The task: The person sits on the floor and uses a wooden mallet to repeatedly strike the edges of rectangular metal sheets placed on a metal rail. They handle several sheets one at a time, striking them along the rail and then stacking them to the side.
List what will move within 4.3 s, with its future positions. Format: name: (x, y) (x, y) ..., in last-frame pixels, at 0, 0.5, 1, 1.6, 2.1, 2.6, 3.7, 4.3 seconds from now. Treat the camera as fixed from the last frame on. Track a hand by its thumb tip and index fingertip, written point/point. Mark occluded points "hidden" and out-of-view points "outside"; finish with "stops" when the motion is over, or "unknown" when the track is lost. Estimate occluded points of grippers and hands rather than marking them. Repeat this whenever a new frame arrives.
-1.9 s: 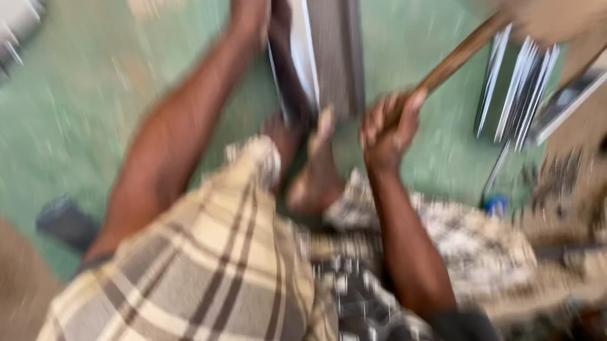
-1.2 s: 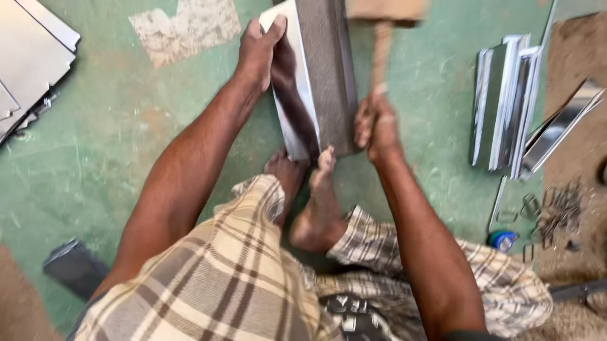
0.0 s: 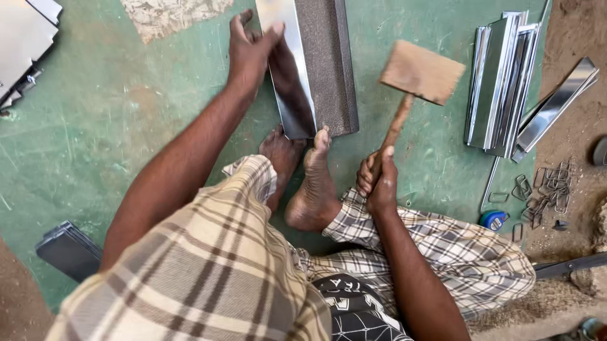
wooden mallet: (413, 93) (555, 198) (475, 123) (445, 72) (448, 37) (358, 34) (528, 224) (379, 113)
left hand: (281, 31)/(253, 7) (304, 110)/(276, 40) (303, 110)/(274, 41) (302, 113)/(275, 48) (306, 114)/(276, 49) (309, 116)/(279, 44) (294, 97)/(291, 84) (295, 91)/(293, 77)
right hand: (394, 149)/(374, 167) (525, 215)/(479, 185) (410, 172)/(387, 182) (395, 133)/(373, 147) (404, 85)/(374, 97) (366, 47)/(352, 78) (494, 230)/(462, 201) (381, 182)/(370, 189)

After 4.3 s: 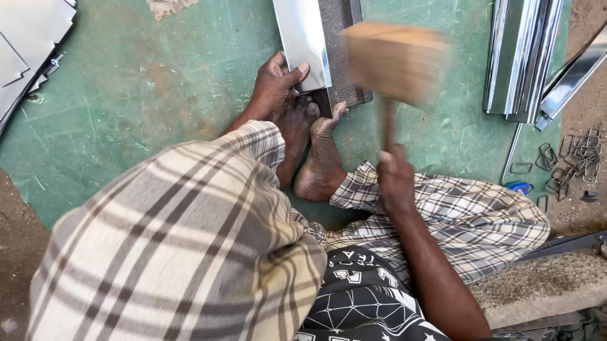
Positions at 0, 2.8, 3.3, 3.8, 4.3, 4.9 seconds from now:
wooden mallet: (393, 83) (387, 67) (474, 9) outside (362, 65) (606, 181)
left hand: (306, 66)/(303, 53) outside outside outside (303, 38)/outside (322, 83)/outside
right hand: (396, 154)/(385, 164) (398, 142)/(384, 157) (398, 89)/(379, 112) (400, 42)/(378, 63) (374, 127)/(372, 145) outside/(576, 150)

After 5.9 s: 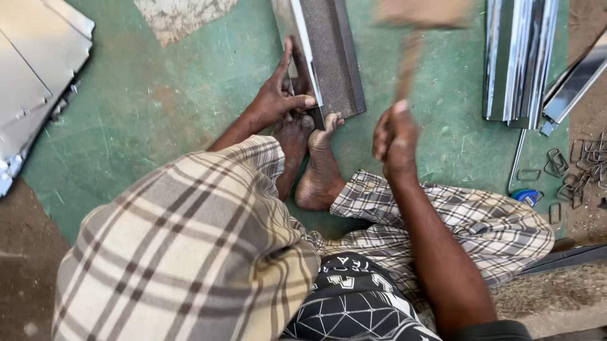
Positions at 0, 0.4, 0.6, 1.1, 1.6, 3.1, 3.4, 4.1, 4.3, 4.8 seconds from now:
wooden mallet: (415, 33) (417, 32) (434, 22) (360, 15) (361, 92) (410, 79) stops
shiny rectangular metal strips: (297, 49) (297, 53) (295, 53) (292, 50) (294, 57) outside (306, 24) (343, 74) (341, 79) (324, 71)
left hand: (314, 102)/(283, 28) (314, 106)/(284, 44) (313, 110)/(283, 48) (311, 109)/(282, 48) (309, 105)/(278, 44) (294, 16)/outside unknown
right hand: (402, 113)/(383, 129) (398, 79)/(378, 97) (416, 67)/(390, 79) (360, 43)/(359, 69) (375, 151)/(369, 168) (323, 181)/(338, 178) (313, 182)/(316, 176) (354, 127)/(345, 108) (356, 125)/(346, 103) (335, 130)/(341, 106)

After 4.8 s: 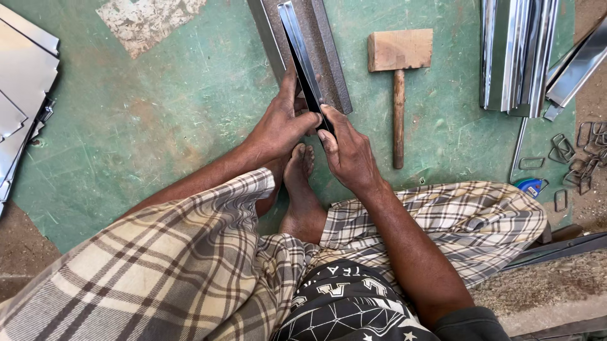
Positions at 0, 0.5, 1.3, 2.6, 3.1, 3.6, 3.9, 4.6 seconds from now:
shiny rectangular metal strips: (305, 71) (307, 80) (323, 103) (293, 93) (297, 78) (286, 58) (284, 45) (273, 48)
left hand: (312, 120)/(293, 57) (309, 100)/(293, 56) (322, 105)/(303, 46) (294, 64)/(282, 55) (301, 52)/(261, 14) (256, 8)/outside (284, 36)/(258, 13) (269, 31)/(236, 8)
right hand: (322, 133)/(327, 107) (324, 131)/(324, 108) (323, 140)/(334, 96) (353, 101)/(362, 72) (296, 86)/(310, 55) (313, 114)/(319, 86) (307, 96)/(314, 69) (388, 144)/(405, 137)

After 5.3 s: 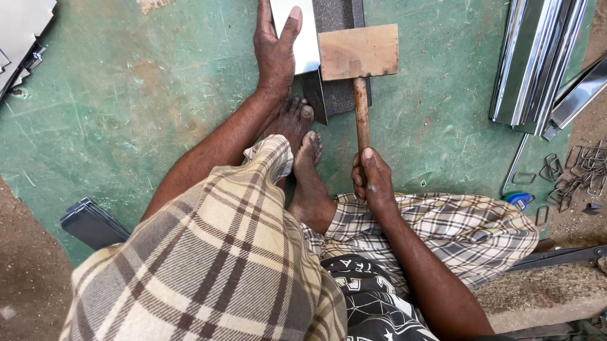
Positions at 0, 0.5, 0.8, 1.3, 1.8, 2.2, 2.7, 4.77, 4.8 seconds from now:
wooden mallet: (359, 76) (555, 189) (454, 58) (403, 68) (358, 45) (358, 48) outside (399, 50) (354, 48)
shiny rectangular metal strips: (298, 33) (297, 31) (298, 34) (295, 25) (291, 23) (294, 39) hidden (299, 40) (297, 31)
left hand: (297, 14)/outside (297, 16)/outside (295, 15)/outside (295, 11)/outside (304, 22)/outside (311, 65)/(271, 24) unknown
right hand: (371, 150)/(358, 165) (459, 188)/(442, 163) (408, 141)/(387, 150) (383, 143)/(370, 156) (366, 118)/(369, 135) (365, 119)/(368, 136) (378, 64)/(366, 91) (379, 129)/(378, 141) (382, 129)/(378, 143)

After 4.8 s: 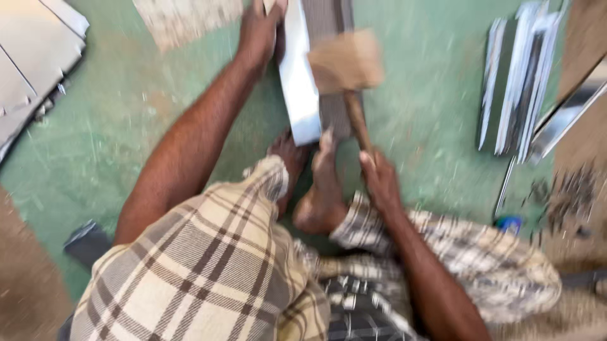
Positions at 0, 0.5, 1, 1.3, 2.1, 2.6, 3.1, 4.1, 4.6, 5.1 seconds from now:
wooden mallet: (349, 83) (359, 116) (394, 69) (351, 44) (352, 5) (402, 66) (460, 65) (410, 110) (404, 85) (471, 80)
shiny rectangular metal strips: (297, 68) (299, 70) (297, 63) (296, 59) (296, 60) (297, 64) (296, 53) (294, 58) (294, 57) (295, 62)
right hand: (377, 156)/(374, 169) (383, 179)/(377, 192) (384, 146)/(374, 165) (378, 124)/(366, 145) (377, 87)/(361, 109) (396, 139)/(378, 159) (426, 156)/(404, 168) (395, 170)/(374, 188) (396, 151)/(374, 168) (401, 126)/(374, 141)

